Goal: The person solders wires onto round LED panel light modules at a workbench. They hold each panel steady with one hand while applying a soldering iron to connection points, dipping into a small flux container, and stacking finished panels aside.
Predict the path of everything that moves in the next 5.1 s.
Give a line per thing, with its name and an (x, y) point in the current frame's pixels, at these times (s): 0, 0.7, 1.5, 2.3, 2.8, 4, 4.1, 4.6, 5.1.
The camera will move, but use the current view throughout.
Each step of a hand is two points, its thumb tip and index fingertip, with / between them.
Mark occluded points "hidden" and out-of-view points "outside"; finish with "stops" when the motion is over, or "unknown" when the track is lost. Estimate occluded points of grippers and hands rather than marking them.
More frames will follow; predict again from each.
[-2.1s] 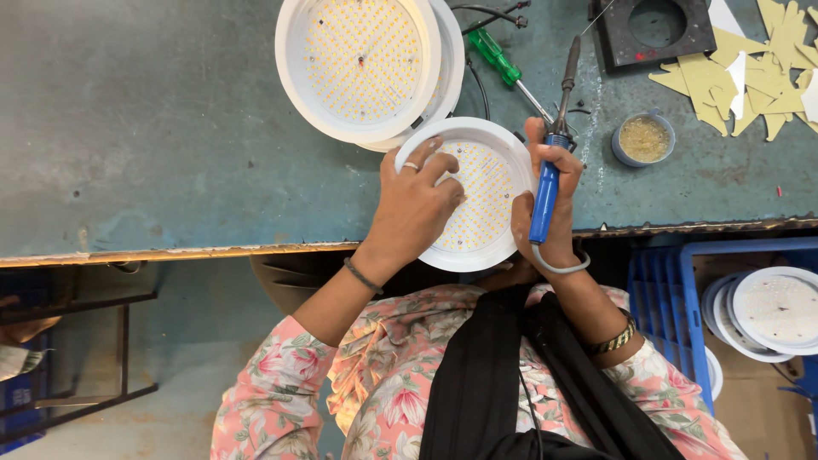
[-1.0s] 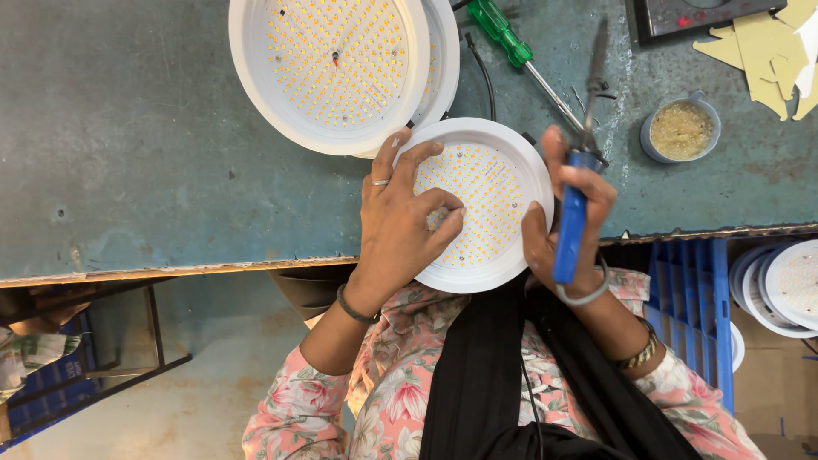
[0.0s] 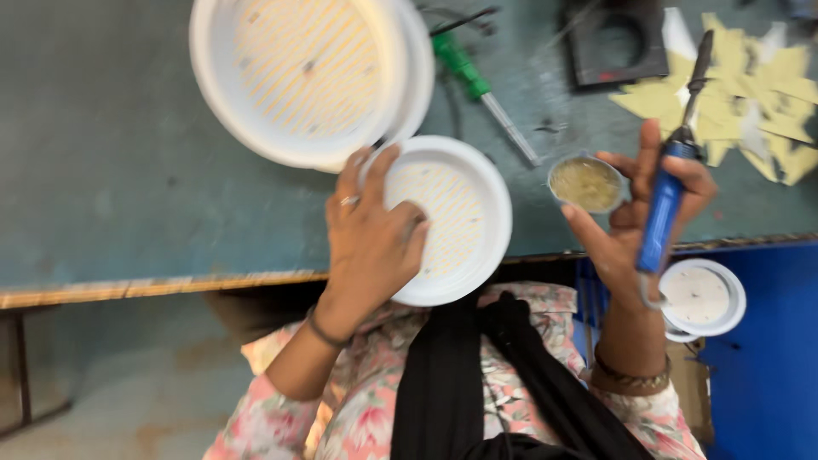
blue-handled soldering iron: (680, 151) (527, 184) (525, 190) (523, 188) (524, 187) (519, 182) (521, 180) (519, 184) (595, 175)
small blue flux cup: (587, 184) (472, 222) (471, 229) (468, 228) (468, 227) (463, 224) (462, 225) (462, 226) (513, 217)
left hand: (422, 230)/(416, 226) (433, 220)/(427, 219) (432, 219)/(423, 215) (433, 217)/(425, 213) (434, 219)/(425, 213) (429, 222)/(422, 222) stops
right hand: (563, 207)/(658, 166) (465, 247)/(507, 211) (464, 254)/(506, 212) (463, 251)/(504, 210) (464, 251)/(503, 211) (461, 251)/(502, 203) (461, 250)/(503, 202) (461, 253)/(502, 203) (507, 245)/(576, 199)

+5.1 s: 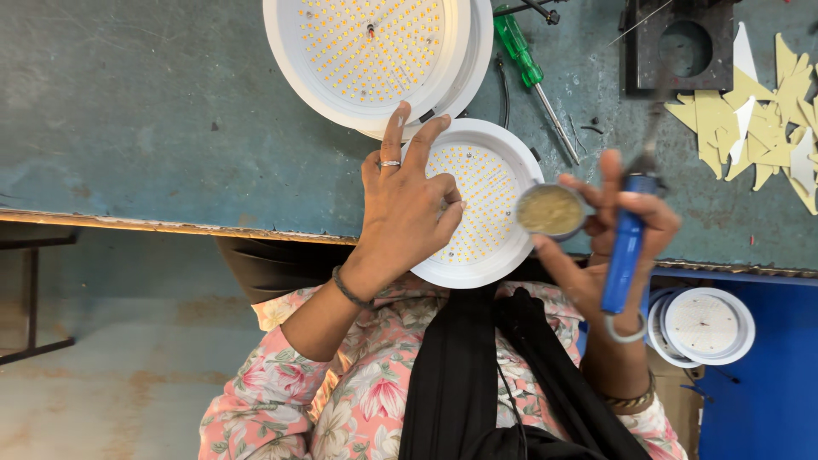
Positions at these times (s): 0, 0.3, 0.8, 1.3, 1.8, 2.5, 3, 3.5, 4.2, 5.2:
blue-handled soldering iron: (640, 181) (701, 190) (737, 207) (744, 226) (669, 221) (662, 205) (690, 240) (560, 252) (542, 253) (572, 268)
round white LED panel: (463, 203) (460, 203) (456, 204) (449, 208) (449, 211) (452, 211) (458, 208) (458, 207) (453, 209) (462, 225)
small blue flux cup: (551, 211) (606, 208) (649, 204) (674, 206) stops
left hand: (454, 207)/(444, 208) (448, 209)/(438, 209) (445, 208)/(433, 210) (440, 207)/(432, 204) (443, 210)/(434, 210) (447, 210)/(437, 211) (447, 208)/(438, 207) (445, 208)/(436, 210) (440, 211)/(434, 212) (449, 231)/(436, 228)
right hand: (534, 242)/(616, 204) (577, 232)/(672, 212) (613, 225)/(705, 220) (658, 231)/(724, 222) (699, 221)/(690, 212) (684, 200)/(676, 194) (732, 244)/(732, 236) (573, 250)/(573, 242) (551, 255)/(551, 246) (588, 265)/(587, 256)

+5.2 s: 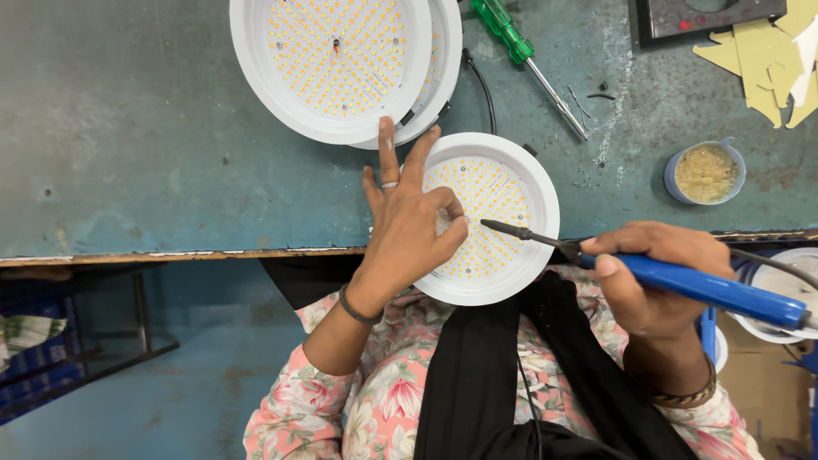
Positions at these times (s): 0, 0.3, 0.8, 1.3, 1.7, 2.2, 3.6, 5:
blue-handled soldering iron: (587, 256) (571, 252) (557, 252) (577, 252) (611, 245) (574, 202) (551, 165) (544, 175)
round white LED panel: (473, 218) (475, 219) (475, 218) (475, 218) (473, 218) (472, 216) (451, 212) (447, 213)
left hand: (460, 226)/(447, 225) (462, 227)/(451, 226) (460, 225)/(452, 224) (461, 224)/(453, 224) (461, 223)/(449, 224) (396, 236)/(374, 205) (434, 230)/(446, 213) (440, 210)/(438, 163)
right hand: (603, 251)/(605, 241) (583, 252)/(581, 240) (562, 249)/(564, 242) (587, 249)/(589, 240) (624, 256)/(631, 231) (545, 247)/(562, 222) (517, 206)/(535, 184) (510, 206)/(528, 194)

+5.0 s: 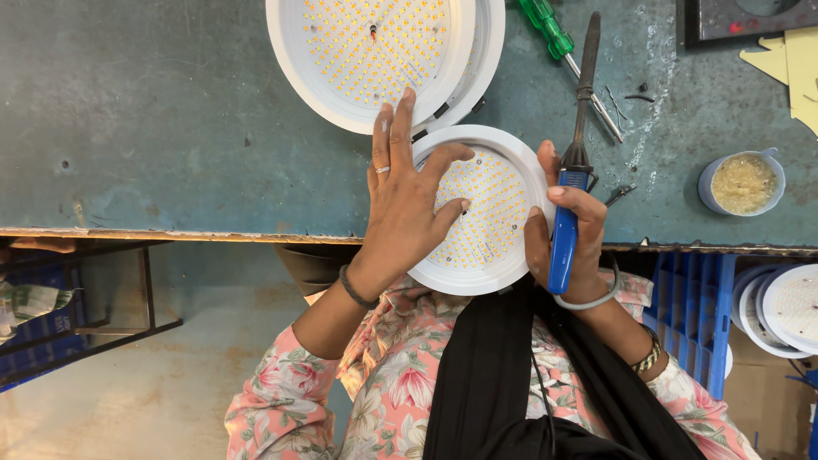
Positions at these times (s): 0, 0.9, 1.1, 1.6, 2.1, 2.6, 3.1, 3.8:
blue-handled soldering iron: (573, 176) (569, 177) (567, 178) (566, 182) (571, 177) (570, 175) (575, 182) (584, 212)
round white LED panel: (371, 31) (371, 31) (371, 31) (366, 32) (359, 53) stops
left hand: (461, 206)/(464, 158) (455, 209)/(453, 156) (452, 209)/(455, 176) (447, 223)/(454, 215) (445, 228)/(451, 223) (461, 224)/(455, 221) (463, 220)/(457, 223) (469, 214)/(470, 205)
right hand: (534, 206)/(556, 195) (530, 207)/(551, 194) (528, 207)/(552, 194) (531, 210)/(552, 199) (531, 206)/(556, 194) (533, 205)/(554, 194) (536, 208)/(554, 206) (541, 226)/(560, 231)

